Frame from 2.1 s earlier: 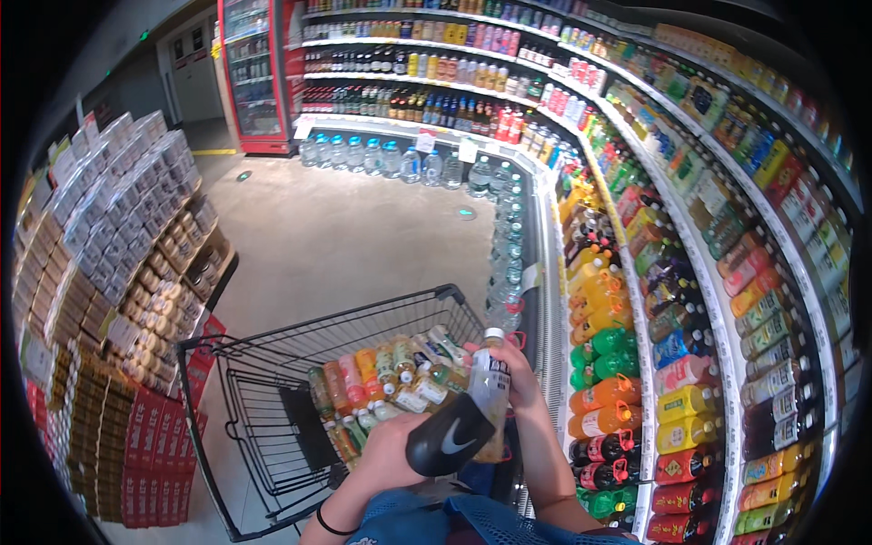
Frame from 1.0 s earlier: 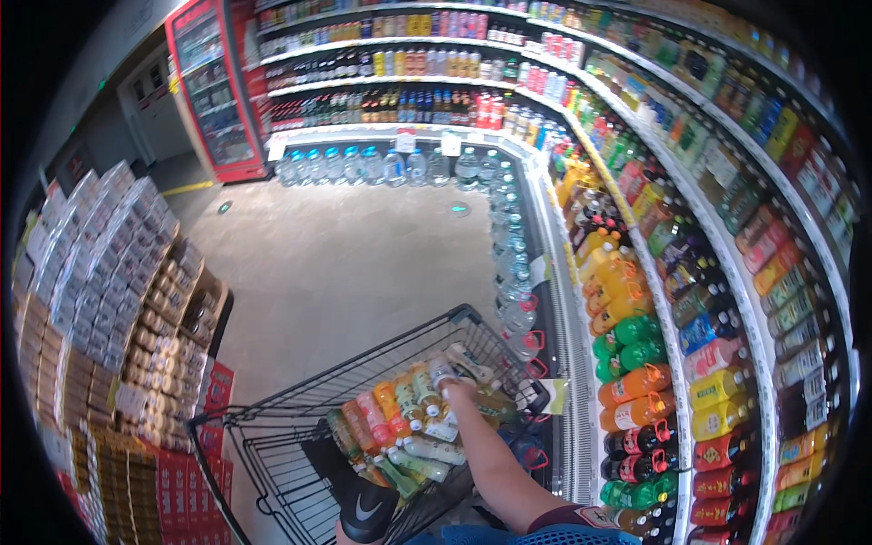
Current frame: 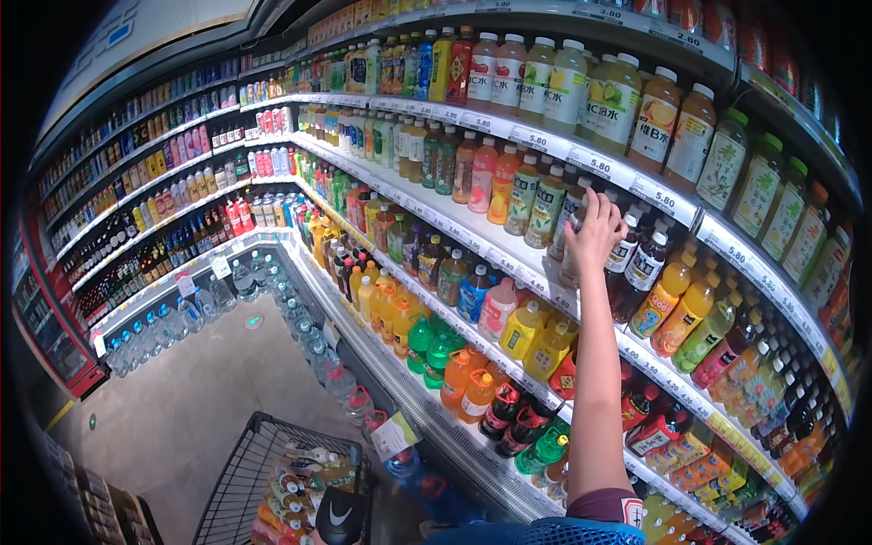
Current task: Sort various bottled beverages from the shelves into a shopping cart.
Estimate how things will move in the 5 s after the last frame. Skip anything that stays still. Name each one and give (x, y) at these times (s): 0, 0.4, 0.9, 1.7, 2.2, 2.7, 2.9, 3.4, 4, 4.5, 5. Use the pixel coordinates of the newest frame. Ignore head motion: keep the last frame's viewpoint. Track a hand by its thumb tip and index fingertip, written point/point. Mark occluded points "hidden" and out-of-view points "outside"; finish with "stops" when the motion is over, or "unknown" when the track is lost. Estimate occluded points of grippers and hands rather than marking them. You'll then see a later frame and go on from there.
black handheld barcode scanner: (341, 515) (338, 520) (330, 533) outside outside (298, 538) (319, 520) (342, 509) (334, 527) outside outside
pale tea bottle with white label: (582, 245) (535, 247) (405, 384) (308, 450) (314, 456) (302, 456) stops
dark oolong tea bottle: (617, 253) (617, 253) (617, 253) (617, 253) (617, 253) (617, 253) (617, 253) (600, 263) (468, 357) (313, 504) outside
left hand: (357, 534)/(334, 513) (356, 540)/(339, 521) outside/(331, 527) outside outside outside/(298, 533) (331, 536)/(315, 518) (354, 526)/(328, 508) (352, 542)/(336, 522) outside outside
right hand: (571, 227)/(592, 193) (522, 244)/(548, 226) (425, 321)/(407, 307) (319, 426)/(322, 429) (323, 459)/(329, 464) (392, 370)/(394, 357) (546, 266)/(570, 243) (597, 237)/(621, 220) (508, 279)/(477, 286) (296, 468)/(279, 468) (279, 542)/(285, 539)

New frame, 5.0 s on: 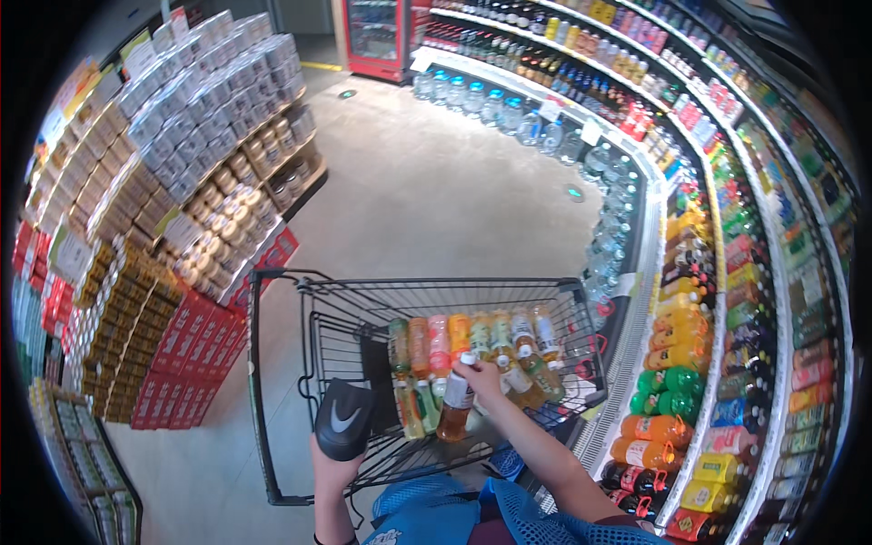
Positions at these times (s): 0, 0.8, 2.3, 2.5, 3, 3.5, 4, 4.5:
black handheld barcode scanner: (343, 418) (337, 459) (546, 439) (542, 448) (516, 449) (487, 456) (448, 428) (454, 422)
dark oolong tea bottle: (458, 398) (405, 417) hidden hidden hidden (417, 413) stops
dark oolong tea bottle: hidden hidden (770, 524) (772, 518) (725, 472) (567, 426) (526, 419) (513, 413)
left hand: (367, 444)/(351, 419) (361, 474)/(344, 446) (535, 471)/(538, 432) (538, 477)/(532, 435) (511, 481)/(506, 442) (487, 480)/(491, 449) (452, 459)/(450, 423) (453, 451)/(453, 416)
right hand: (453, 366)/(454, 366) (393, 390)/(405, 392) unknown

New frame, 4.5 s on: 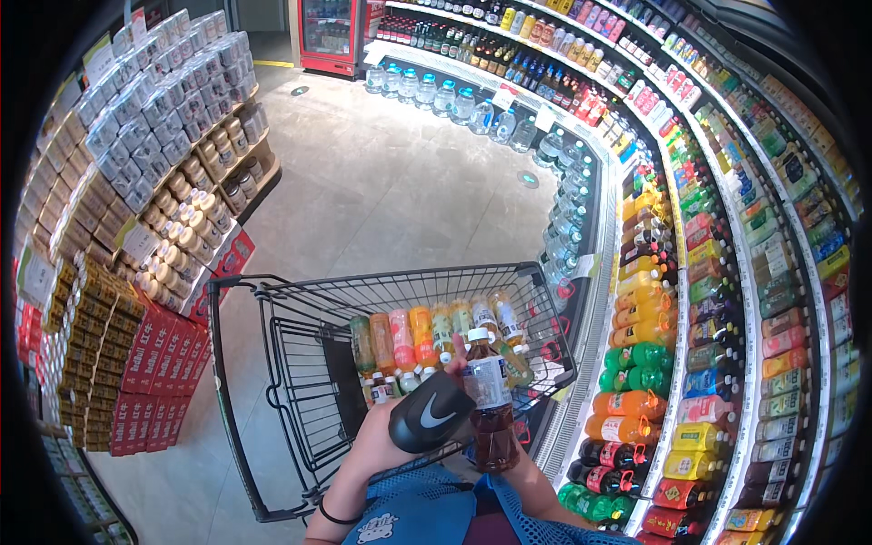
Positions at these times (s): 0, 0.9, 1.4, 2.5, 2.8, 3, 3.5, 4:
black handheld barcode scanner: (431, 413) (423, 395) (448, 401) (349, 424) (334, 464) (335, 467) (452, 409) (535, 429)
dark oolong tea bottle: (488, 399) (516, 376) (552, 391) (448, 384) (413, 402) (403, 395) hidden hidden
left hand: (433, 442)/(429, 406) (450, 434)/(440, 390) (465, 435)/(464, 420) (377, 449)/(357, 427) (356, 480)/(337, 462) (351, 483)/(336, 463) (451, 441)/(445, 413) (525, 456)/(523, 421)
right hand: (504, 357)/(453, 342) (529, 368)/(517, 336) (569, 359)/(534, 340) (431, 362)/(450, 345) (395, 391)/(414, 372) (394, 396)/(412, 375) (531, 381)/(534, 365) unknown

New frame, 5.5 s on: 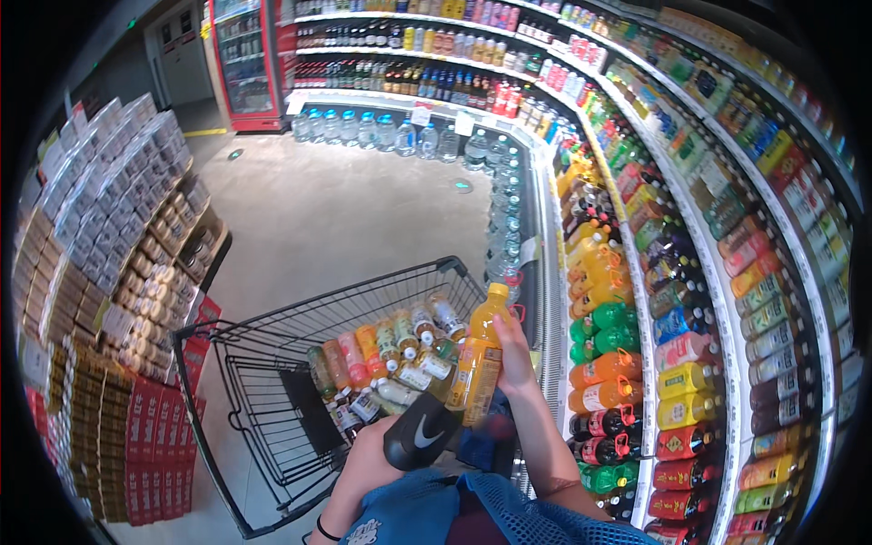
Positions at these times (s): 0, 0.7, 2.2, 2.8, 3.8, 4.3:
black handheld barcode scanner: (422, 431) (296, 428) (492, 412) (494, 432) (401, 412) (270, 419)
orange juice bottle with yellow cap: (480, 357) (390, 388) hidden hidden (385, 402) (385, 402)
orange juice bottle with yellow cap: (770, 471) hidden (772, 468) (773, 454) (453, 368) (406, 388)
left hand: (426, 456)/(419, 425) (316, 445)/(300, 430) (488, 441)/(476, 408) (493, 458)/(488, 429) (406, 440)/(397, 404) (288, 432)/(272, 409)
right hand: (497, 317)/(484, 313) (370, 377)/(390, 358) (777, 476)/(792, 484) (766, 448)/(793, 454) (448, 344)/(458, 327) (386, 392)/(402, 363)

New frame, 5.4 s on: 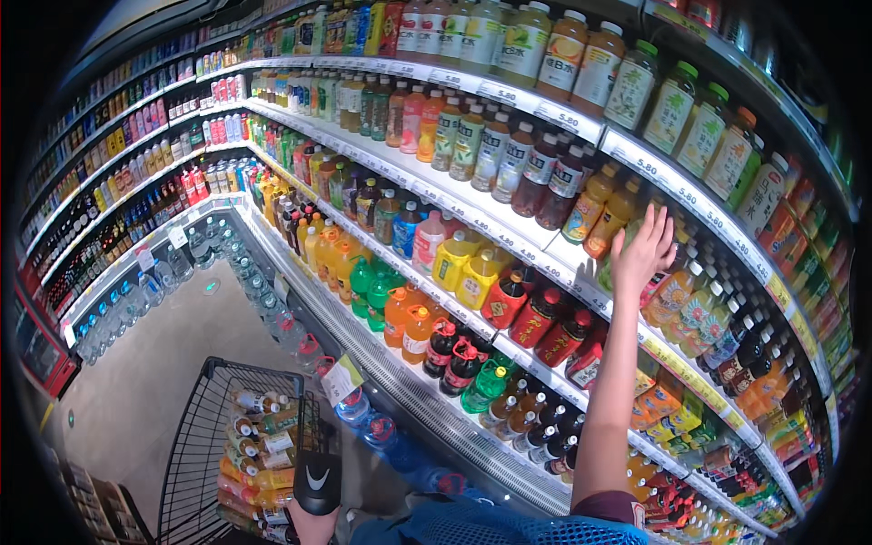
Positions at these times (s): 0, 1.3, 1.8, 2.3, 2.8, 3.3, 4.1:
black handheld barcode scanner: (317, 480) (350, 474) (254, 533) (249, 544) (265, 510) (315, 491) (313, 516)
juice bottle with green label: (627, 255) (347, 408) (278, 441) (284, 457) stops
dark juice bottle with pink label: (655, 279) (655, 279) hidden hidden hidden (652, 273) (634, 294)
left hand: (336, 506)/(304, 490) (357, 507)/(332, 468) (271, 544)/(253, 536) outside/(252, 544) (285, 524)/(267, 510) (328, 509)/(306, 495) (325, 526)/(309, 521)
right hand: (626, 232)/(652, 210) (327, 381)/(320, 374) (252, 431)/(256, 419) (282, 470)/(275, 441) (290, 437)/(288, 425) (621, 264)/(644, 247) (633, 284)/(695, 278)

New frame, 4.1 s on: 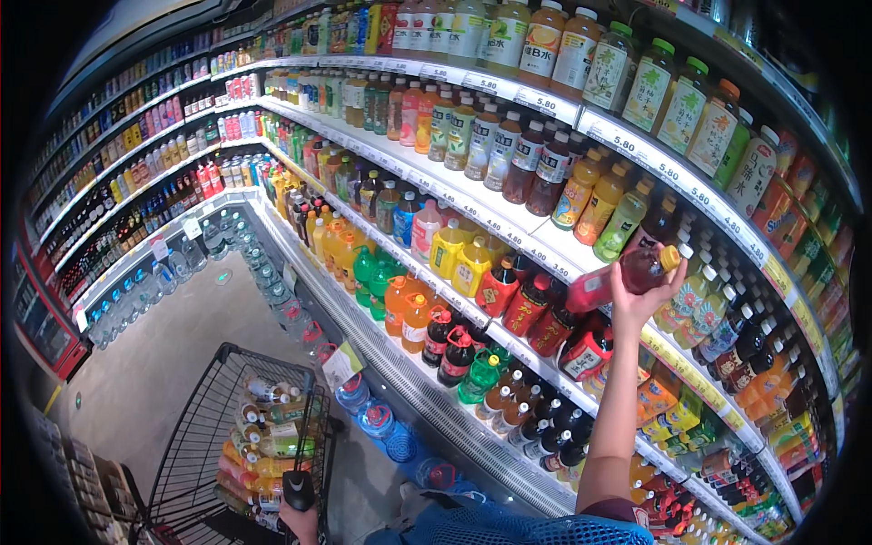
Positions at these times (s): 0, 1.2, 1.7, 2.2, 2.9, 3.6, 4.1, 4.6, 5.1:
black handheld barcode scanner: (298, 490) outside outside outside hidden hidden outside outside outside
dark juice bottle with pink label: (621, 278) (382, 531) (386, 523) (397, 531) stops
amber drink bottle with white cap: (667, 283) (667, 283) (667, 283) (664, 284) (660, 285) (640, 277) (569, 433) outside (374, 501)
left hand: (309, 502)/(294, 496) outside outside outside outside outside outside outside outside
right hand: (617, 265)/(680, 258) (361, 525)/(350, 486) (362, 524)/(349, 503) (402, 520)/(396, 498) (647, 303)/(671, 277) (620, 284)/(649, 257) (593, 397)/(543, 387) outside/(390, 517) (389, 510)/(356, 494)

